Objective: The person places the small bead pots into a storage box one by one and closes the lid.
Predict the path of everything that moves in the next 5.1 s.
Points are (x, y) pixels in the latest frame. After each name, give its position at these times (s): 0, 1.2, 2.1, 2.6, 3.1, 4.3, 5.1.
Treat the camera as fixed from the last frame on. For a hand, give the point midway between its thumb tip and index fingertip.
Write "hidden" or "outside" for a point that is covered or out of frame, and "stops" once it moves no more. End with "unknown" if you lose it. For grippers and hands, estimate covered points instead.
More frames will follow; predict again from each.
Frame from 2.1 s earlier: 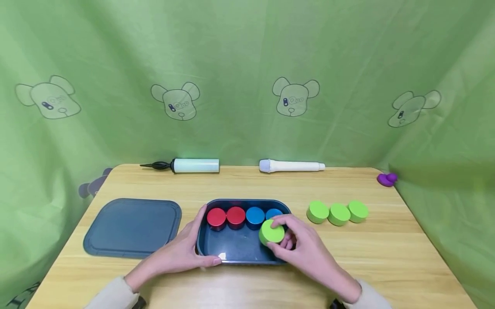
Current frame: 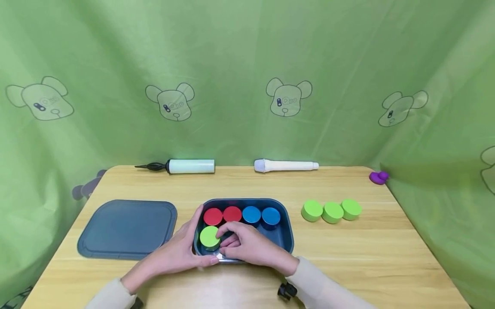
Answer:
green bead pot: (351, 209) (351, 209) (351, 209) (351, 209) (352, 209) (340, 211) (286, 221)
right hand: (231, 243) (308, 213) (364, 201) (359, 208) (357, 208) (347, 209) (296, 224)

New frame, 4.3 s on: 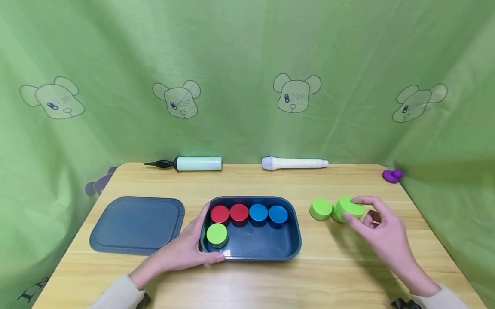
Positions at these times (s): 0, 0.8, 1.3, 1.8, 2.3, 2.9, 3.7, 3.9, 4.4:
green bead pot: (350, 209) (293, 220) (264, 229) (244, 237) (239, 237) stops
right hand: (358, 207) (304, 222) (274, 233) (255, 240) (253, 240) (256, 234) (284, 221) (297, 218) (334, 210)

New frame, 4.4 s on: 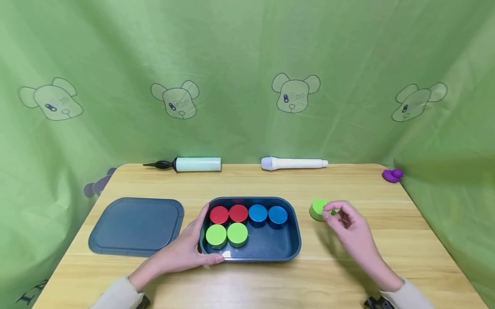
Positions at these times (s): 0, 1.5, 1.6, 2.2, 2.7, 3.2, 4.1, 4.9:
green bead pot: hidden (347, 211) (348, 211) (335, 212) (317, 215) (290, 223) (262, 235) (258, 234)
right hand: (334, 210) (356, 209) (358, 209) (347, 211) (327, 216) (301, 226) (274, 239) (272, 237)

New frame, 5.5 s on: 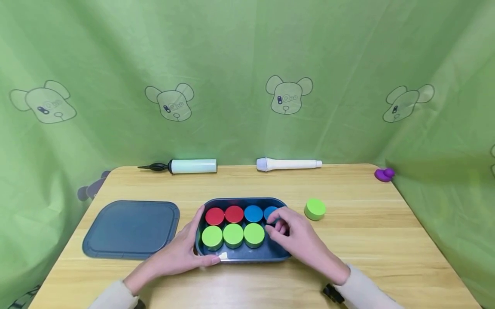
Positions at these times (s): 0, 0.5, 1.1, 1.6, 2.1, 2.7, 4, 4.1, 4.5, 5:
green bead pot: (315, 209) (315, 209) (315, 209) (315, 209) (315, 209) (313, 209) (276, 235) stops
right hand: (280, 226) (304, 213) (326, 204) (324, 210) (325, 209) (324, 208) (287, 237) (286, 238) (286, 238) (288, 232)

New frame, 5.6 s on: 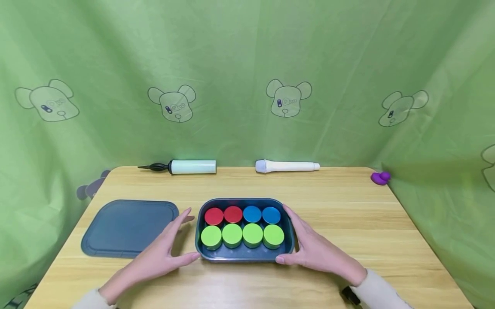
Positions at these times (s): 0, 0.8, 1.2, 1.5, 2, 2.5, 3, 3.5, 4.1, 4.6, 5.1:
dark blue box lid: (131, 228) (131, 228) (131, 228) (131, 228) (132, 228) (131, 229) (128, 225) (130, 219) (142, 209) (168, 206) (198, 205)
left hand: (208, 226) (156, 210) (131, 205) (118, 208) (110, 218) (113, 216) (106, 213) (103, 213) (114, 206) (140, 200) (169, 198)

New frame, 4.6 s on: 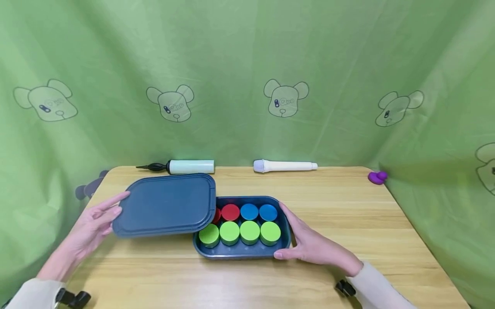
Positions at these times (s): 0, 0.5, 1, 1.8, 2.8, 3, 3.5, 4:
dark blue box lid: (166, 204) (195, 203) (216, 204) (236, 206) (238, 195) (238, 194) (240, 212) (241, 223)
left hand: (138, 199) (167, 197) (186, 197) (204, 200) (203, 197) (202, 194) (209, 202) (215, 215)

